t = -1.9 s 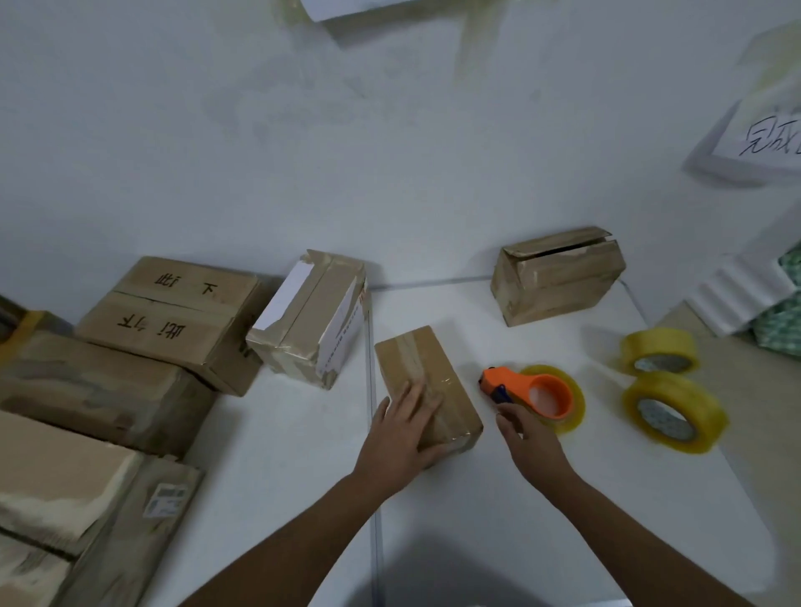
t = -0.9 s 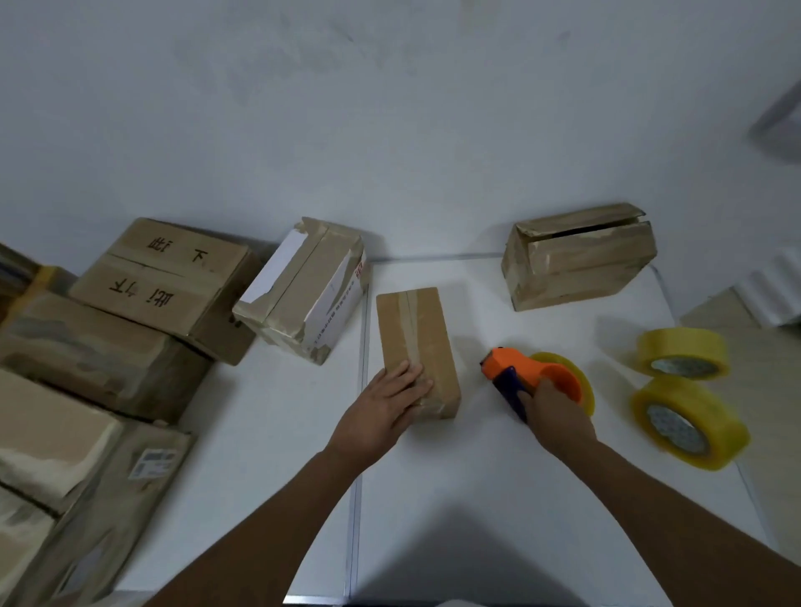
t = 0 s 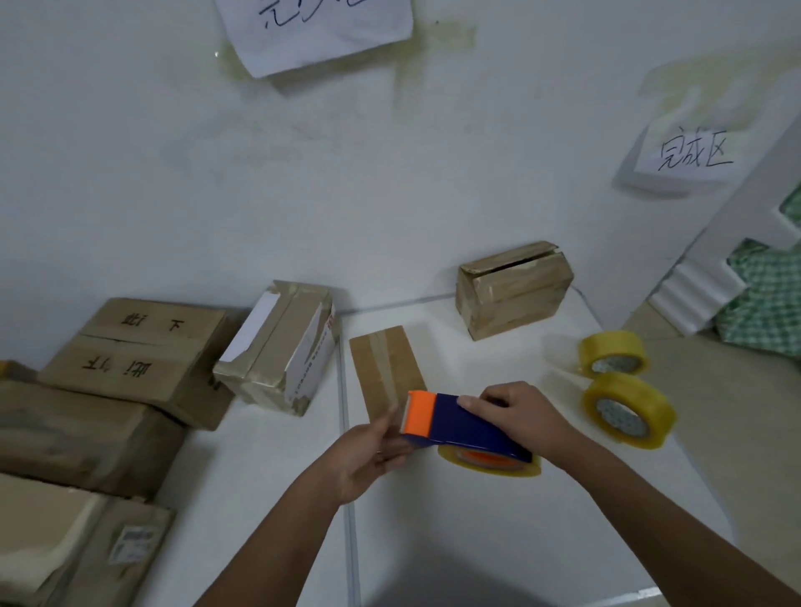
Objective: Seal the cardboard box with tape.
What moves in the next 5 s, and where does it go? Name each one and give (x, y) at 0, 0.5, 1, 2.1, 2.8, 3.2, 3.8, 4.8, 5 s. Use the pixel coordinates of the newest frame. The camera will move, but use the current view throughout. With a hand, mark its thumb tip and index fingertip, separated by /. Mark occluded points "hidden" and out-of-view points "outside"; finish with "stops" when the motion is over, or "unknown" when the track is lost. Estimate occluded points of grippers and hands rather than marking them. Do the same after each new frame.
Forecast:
orange and blue tape dispenser: (472, 432) (464, 435) (468, 437) (512, 406) (506, 392) (500, 399) (496, 404) stops
left hand: (398, 401)/(416, 424) (401, 418)/(411, 424) (396, 425)/(406, 429) (360, 432)/(355, 441) (383, 423)/(358, 440) (373, 413)/(345, 425) (372, 402)/(347, 412) (414, 400)/(414, 398) (440, 383)/(442, 364)
right hand: (461, 394)/(471, 416) (455, 394)/(462, 406) (451, 393)/(463, 408) (484, 382)/(514, 397) (478, 370)/(504, 382) (474, 376)/(500, 392) (472, 379)/(502, 399) (477, 382)/(506, 403) (478, 384)/(507, 402)

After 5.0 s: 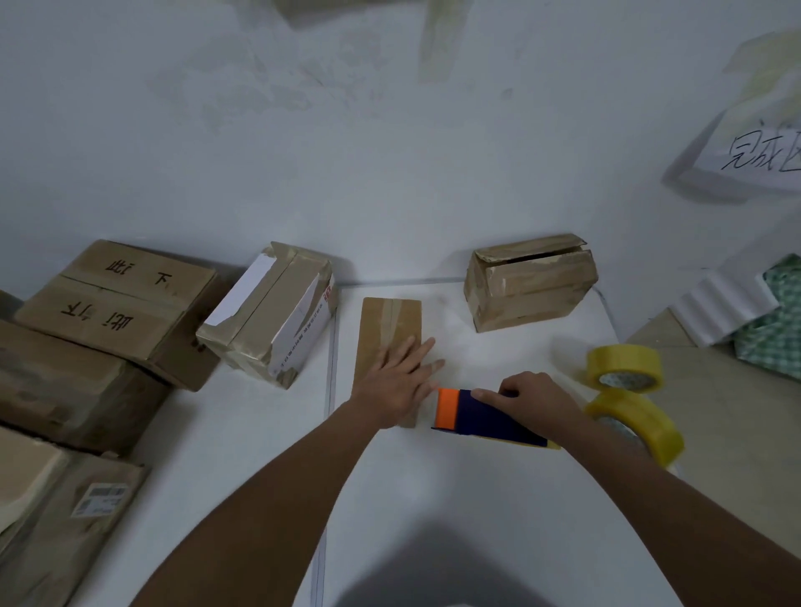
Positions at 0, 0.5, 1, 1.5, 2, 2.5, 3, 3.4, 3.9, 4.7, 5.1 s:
small brown cardboard box: (388, 354) (390, 355) (392, 352) (387, 352) (371, 369) (371, 389) (371, 392) (368, 394) (371, 390) stops
orange and blue tape dispenser: (493, 417) (504, 415) (506, 416) (475, 405) (500, 379) (490, 407) stops
left hand: (433, 380)/(438, 357) (424, 383)/(436, 360) (428, 381)/(436, 364) (424, 378)/(425, 360) (409, 387)/(415, 362) (398, 390)/(417, 384) (391, 448)/(405, 411) (390, 446)/(404, 412) (415, 447)/(400, 405) (404, 441)/(401, 395) (403, 442)/(400, 395)
right hand: (474, 387)/(503, 409) (488, 389)/(516, 408) (506, 400)/(502, 386) (476, 383)/(476, 383) (494, 366)/(501, 358) (462, 415)/(462, 405) (435, 434)/(433, 445) (436, 438)/(433, 441) (444, 431)/(435, 440) (414, 415)/(411, 425) (411, 414)/(405, 414)

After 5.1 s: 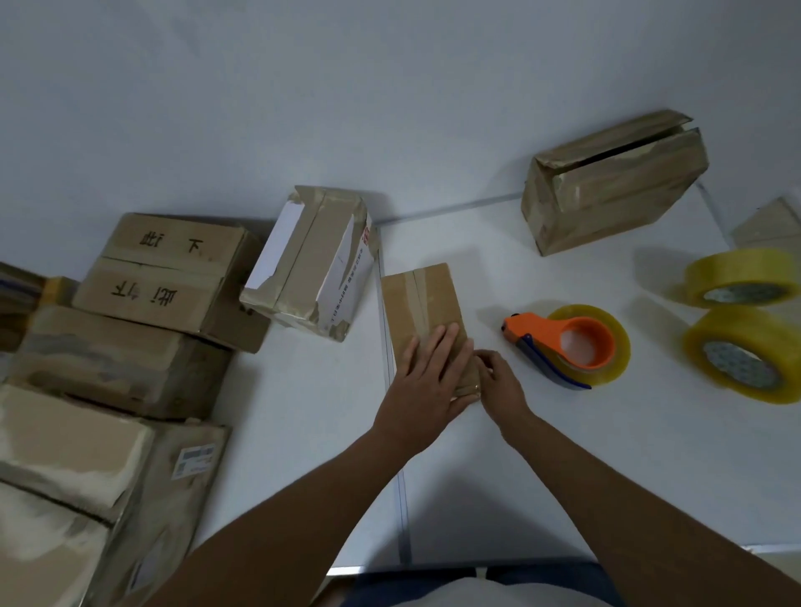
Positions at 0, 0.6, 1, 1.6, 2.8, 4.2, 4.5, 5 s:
small brown cardboard box: (431, 333) (430, 330) (430, 333) (438, 331) (447, 328) (386, 394) (275, 402) (253, 388)
left hand: (472, 390)/(463, 340) (465, 395)/(461, 340) (452, 387)/(461, 330) (375, 398)/(394, 405) (385, 397)/(398, 381) (391, 445)/(380, 378) (291, 426)/(243, 384) (382, 374)/(395, 345)
right hand: (476, 358)/(469, 358) (474, 397)/(471, 348) (452, 404)/(468, 342) (405, 407)/(405, 353) (416, 410)/(407, 351) (441, 374)/(447, 359) (366, 383)/(377, 367) (446, 361)/(454, 346)

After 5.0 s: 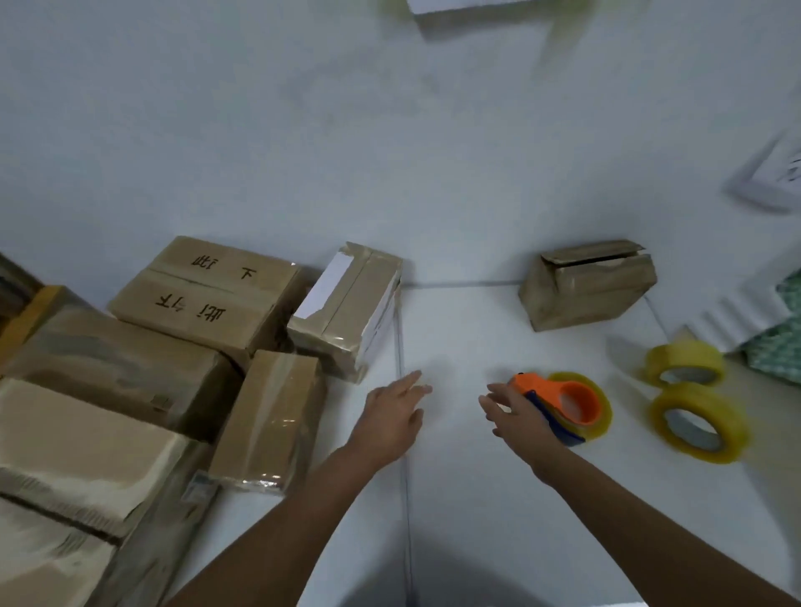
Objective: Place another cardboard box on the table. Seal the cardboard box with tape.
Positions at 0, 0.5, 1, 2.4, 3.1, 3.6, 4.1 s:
worn cardboard box with loose flaps: (586, 284) (586, 284) (584, 279) (446, 435) (451, 423) (457, 414) (467, 410)
left hand: (420, 405)/(431, 381) (536, 326)/(542, 318) (555, 280)/(551, 269) (385, 453)/(372, 424) (429, 459)/(425, 419) (454, 447)/(446, 401) (459, 442)/(458, 393)
right hand: (481, 397)/(483, 388) (658, 305)/(663, 300) (653, 276)/(646, 263) (517, 448)/(519, 446) (497, 412)/(503, 380) (495, 396)/(501, 365) (559, 400)/(561, 389)

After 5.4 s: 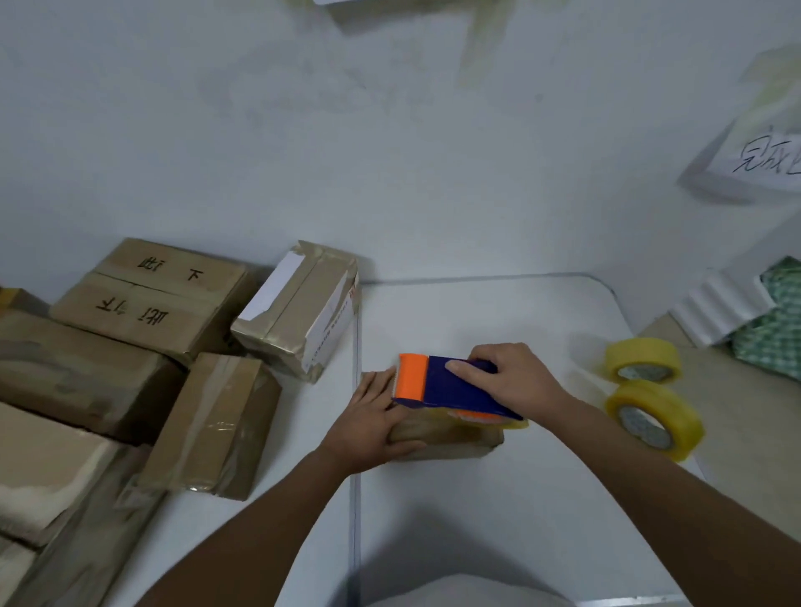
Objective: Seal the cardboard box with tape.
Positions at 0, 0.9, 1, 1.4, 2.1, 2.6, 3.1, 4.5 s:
orange and blue tape dispenser: (459, 390) (456, 392) (455, 393) (451, 393) (448, 393) (438, 394) (435, 393) (443, 395)
left hand: (424, 441)/(426, 393) (382, 374)/(393, 382) (387, 373)/(396, 382) (385, 383)/(399, 384) (332, 389)/(336, 399) (322, 406)/(325, 413) (357, 415)/(364, 417) (395, 445)/(387, 370)
right hand: (453, 357)/(465, 378) (446, 359)/(458, 374) (444, 361)/(456, 374) (435, 363)/(452, 373) (415, 365)/(449, 374) (401, 365)/(443, 374) (401, 363)/(438, 374) (409, 366)/(435, 374)

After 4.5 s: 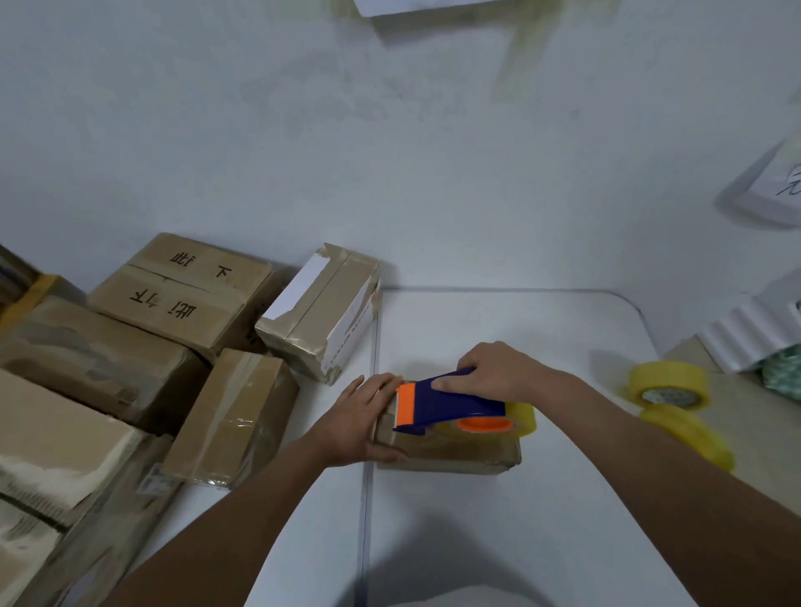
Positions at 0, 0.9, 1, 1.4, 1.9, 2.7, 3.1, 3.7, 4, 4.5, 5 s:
orange and blue tape dispenser: (462, 407) (507, 411) (508, 411) (519, 415) (574, 432) (518, 447) (518, 445) (563, 465) (561, 458) (522, 443) (553, 425)
worn cardboard box with loose flaps: (446, 436) (446, 434) (447, 434) (447, 439) (443, 427) (402, 410) stops
left hand: (411, 455)/(406, 378) (435, 461)/(438, 370) (446, 463)/(444, 373) (445, 462)/(442, 378) (438, 462)/(439, 377) (425, 457)/(440, 372) (458, 467)/(458, 382) (460, 468)/(459, 384) (461, 468)/(459, 383) (460, 468)/(462, 384) (455, 470)/(462, 383)
right hand: (430, 376)/(456, 385) (475, 377)/(516, 394) (477, 378)/(514, 394) (490, 384)/(522, 397) (555, 405)/(582, 428) (516, 423)/(528, 448) (507, 421)/(522, 444) (554, 439)/(559, 447) (545, 432)/(542, 433) (507, 412)/(530, 427) (532, 421)/(543, 403)

